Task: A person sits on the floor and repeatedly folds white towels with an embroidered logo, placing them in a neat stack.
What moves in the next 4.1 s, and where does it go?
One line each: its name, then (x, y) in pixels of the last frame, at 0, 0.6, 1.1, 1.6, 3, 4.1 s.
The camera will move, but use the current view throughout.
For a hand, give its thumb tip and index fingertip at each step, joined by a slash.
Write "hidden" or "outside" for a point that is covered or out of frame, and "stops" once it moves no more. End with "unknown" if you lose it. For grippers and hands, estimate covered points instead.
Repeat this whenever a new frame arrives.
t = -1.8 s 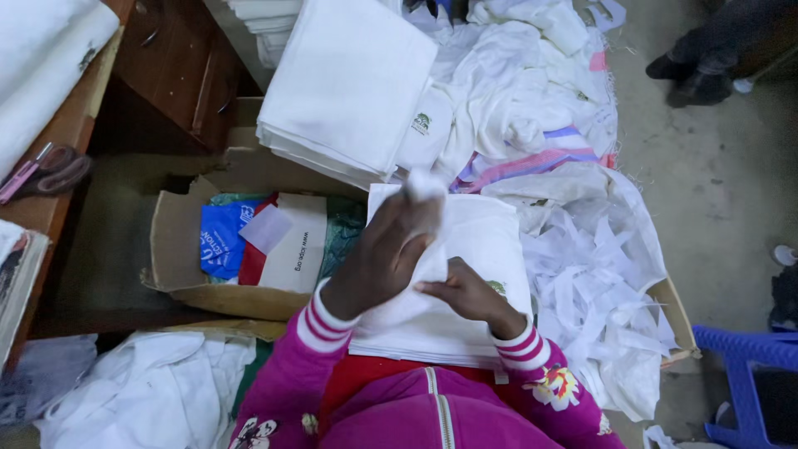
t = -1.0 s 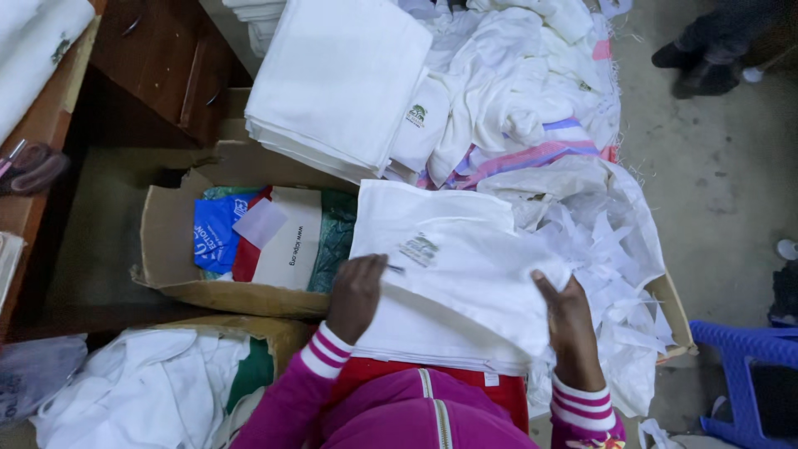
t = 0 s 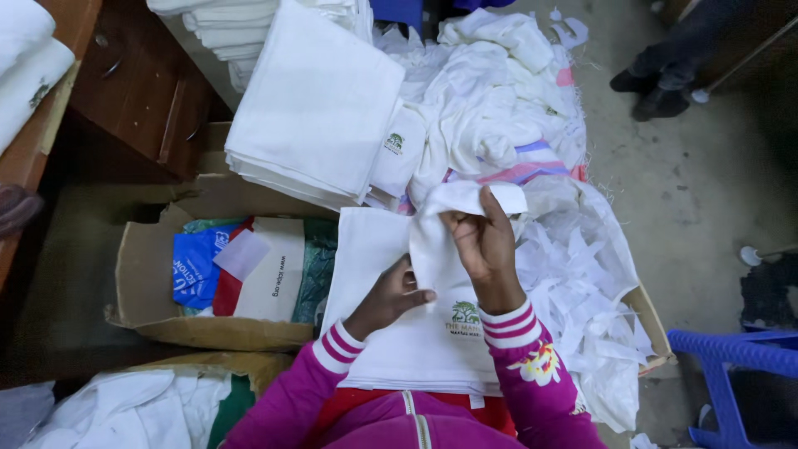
white towel with tree logo: (443, 231) (430, 226) (413, 283) (415, 298) (392, 296) (392, 296)
white towel with tree logo: hidden hidden hidden hidden (179, 404) (399, 283)
left hand: (443, 305)/(434, 272) (348, 279)/(360, 268) (335, 373)/(346, 365) (335, 379)/(351, 378) (187, 381)/(199, 360) (372, 358)/(381, 348)
right hand: (487, 196)/(473, 187) (509, 270)/(506, 265) (491, 358)/(506, 361) (498, 382)/(517, 414) unknown

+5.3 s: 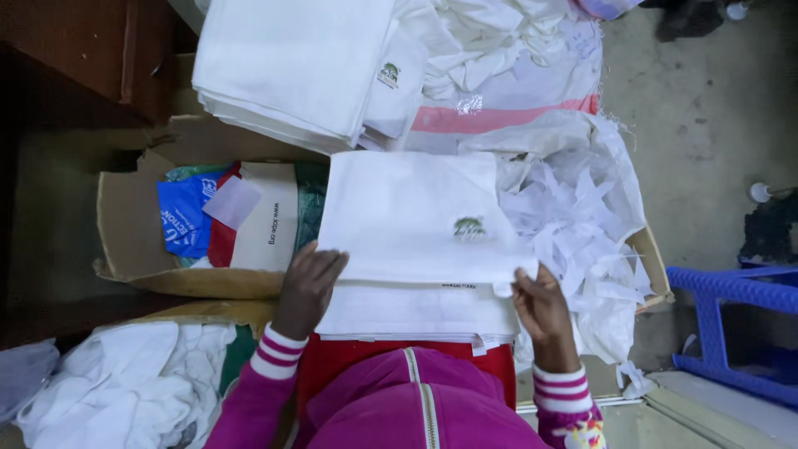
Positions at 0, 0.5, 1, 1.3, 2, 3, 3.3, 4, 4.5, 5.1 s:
white towel with tree logo: (421, 218) (418, 244) (405, 243) (402, 239) stops
stack of white logo towels: (418, 281) (418, 281) (418, 281) (414, 240) stops
left hand: (338, 277)/(349, 262) (336, 336)/(346, 324) (337, 321)/(343, 316) (336, 327)/(333, 311) (331, 336)/(332, 328) (327, 328)/(336, 324) (341, 296)/(349, 297) (329, 332)/(334, 327) (336, 309)/(343, 304) (332, 324)/(334, 321)
right hand: (524, 275)/(525, 269) (508, 336)/(509, 330) (399, 309)/(395, 289) (355, 294)/(354, 288) (356, 295)/(366, 294) (344, 299)/(367, 278) (342, 301)/(366, 278) (348, 311)/(362, 287) (344, 316)/(362, 290) (337, 333)/(353, 290)

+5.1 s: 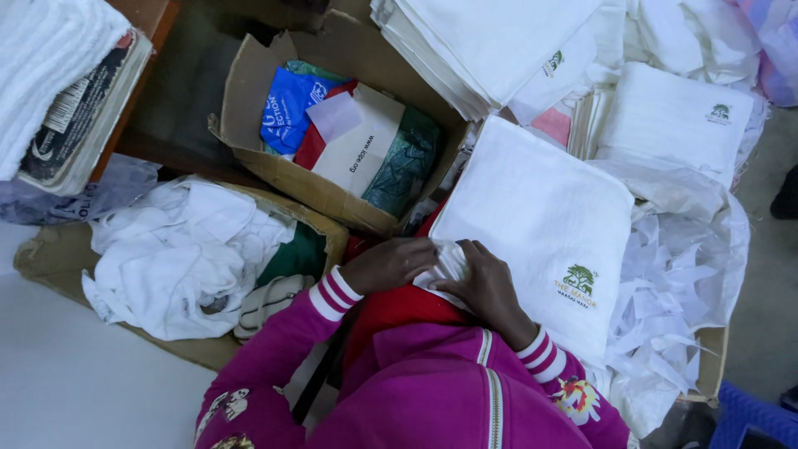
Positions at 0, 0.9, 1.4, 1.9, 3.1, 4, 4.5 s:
left hand: (436, 277)/(436, 274) (429, 294)/(440, 280) (435, 281)/(445, 273) (433, 274)/(439, 267) (409, 283)/(418, 284) (429, 278)/(427, 275) (449, 272)/(451, 255)
right hand: (431, 286)/(456, 253) (445, 264)/(473, 243) (444, 275)/(468, 245) (429, 292)/(455, 253) (446, 269)/(466, 241) (448, 260)/(466, 238) (450, 259)/(464, 241)

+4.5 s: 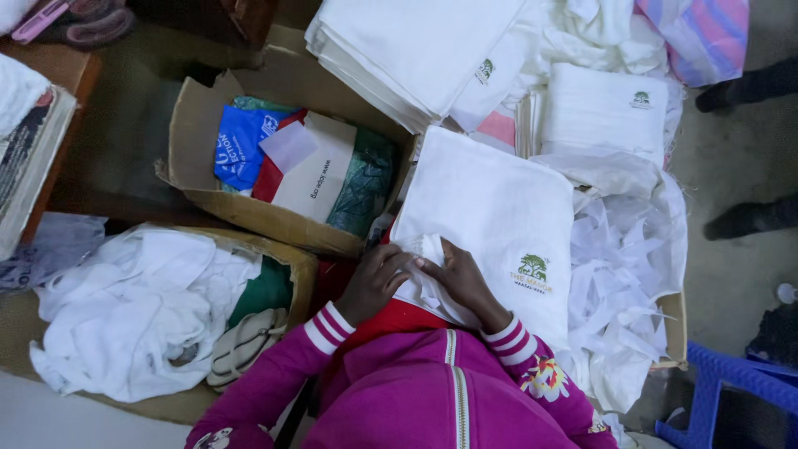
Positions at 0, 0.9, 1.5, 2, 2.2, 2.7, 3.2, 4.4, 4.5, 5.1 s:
left hand: (412, 281)/(411, 264) (393, 303)/(390, 299) (411, 279)/(416, 261) (408, 280)/(416, 271) (404, 284)/(408, 282) (410, 290)/(402, 291) (410, 290)/(411, 288) (401, 274)/(432, 272) (404, 274)/(431, 269) (421, 278)/(422, 278)
right hand: (409, 268)/(422, 249) (410, 263)/(423, 243) (407, 284)/(419, 252) (426, 260)/(420, 261) (427, 258)/(424, 266) (426, 253)/(424, 267) (428, 254)/(424, 264) (428, 246)/(424, 248) (431, 244)/(426, 244) (457, 243)/(436, 253)

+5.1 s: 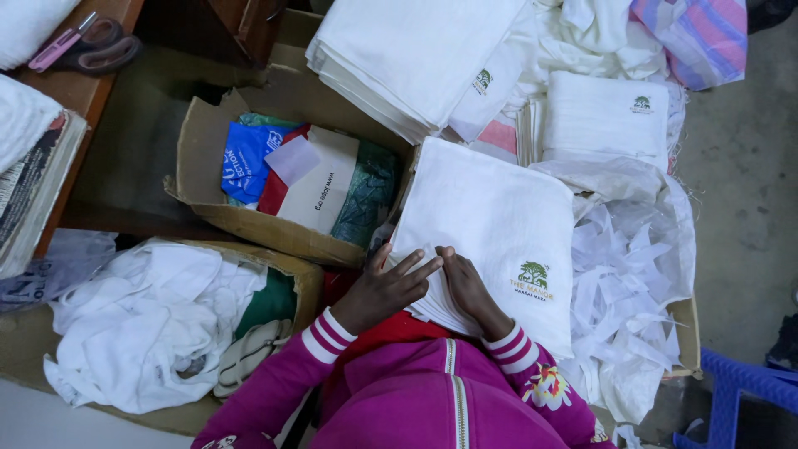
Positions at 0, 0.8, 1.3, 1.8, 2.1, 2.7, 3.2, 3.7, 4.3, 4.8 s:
left hand: (420, 287)/(422, 287) (396, 284)/(388, 278) (451, 200)/(431, 197) (404, 303)/(414, 284) (396, 303)/(400, 296) (392, 306)/(395, 301) (390, 310)/(394, 303) (395, 284)/(396, 290) (386, 307)/(389, 301) (402, 279)/(407, 274)
right hand: (456, 252)/(437, 262) (515, 277)/(508, 266) (560, 233)/(539, 246) (513, 286)/(517, 267) (409, 321)/(408, 294) (408, 279)/(408, 281) (421, 273)/(421, 281) (414, 276)/(416, 279) (412, 275)/(420, 280) (408, 288)/(422, 275)

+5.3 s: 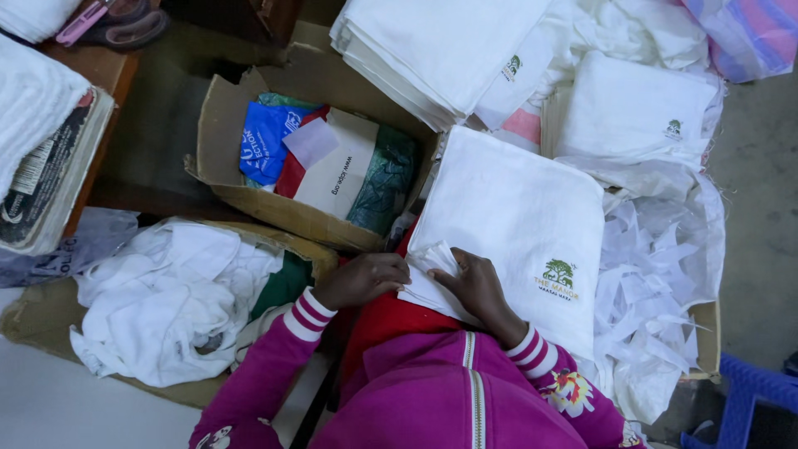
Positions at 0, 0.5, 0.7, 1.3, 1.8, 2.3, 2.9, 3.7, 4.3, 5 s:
white towel with tree logo: (509, 231) (508, 229) (512, 231) (510, 230) (511, 229) (513, 231) (511, 231) (512, 230) (508, 244) (526, 231)
stack of white logo towels: (506, 236) (506, 234) (509, 236) (508, 235) (508, 234) (510, 236) (509, 236) (510, 235) (506, 249) (524, 236)
left hand: (407, 293)/(408, 293) (433, 268)/(434, 267) (419, 291)/(425, 286) (429, 283)/(431, 274) (422, 284)/(422, 279) (413, 300)/(412, 293) (404, 293)/(412, 287) (412, 276)/(421, 252) (452, 190)/(449, 194) (498, 189)/(488, 180)
right hand: (433, 280)/(445, 266) (432, 281)/(447, 270) (432, 280)/(445, 267) (426, 285)/(445, 265) (429, 281)/(444, 264) (424, 280)/(447, 256) (425, 281)/(445, 254) (421, 295)/(442, 257) (586, 243)/(562, 259) (595, 219)/(581, 221)

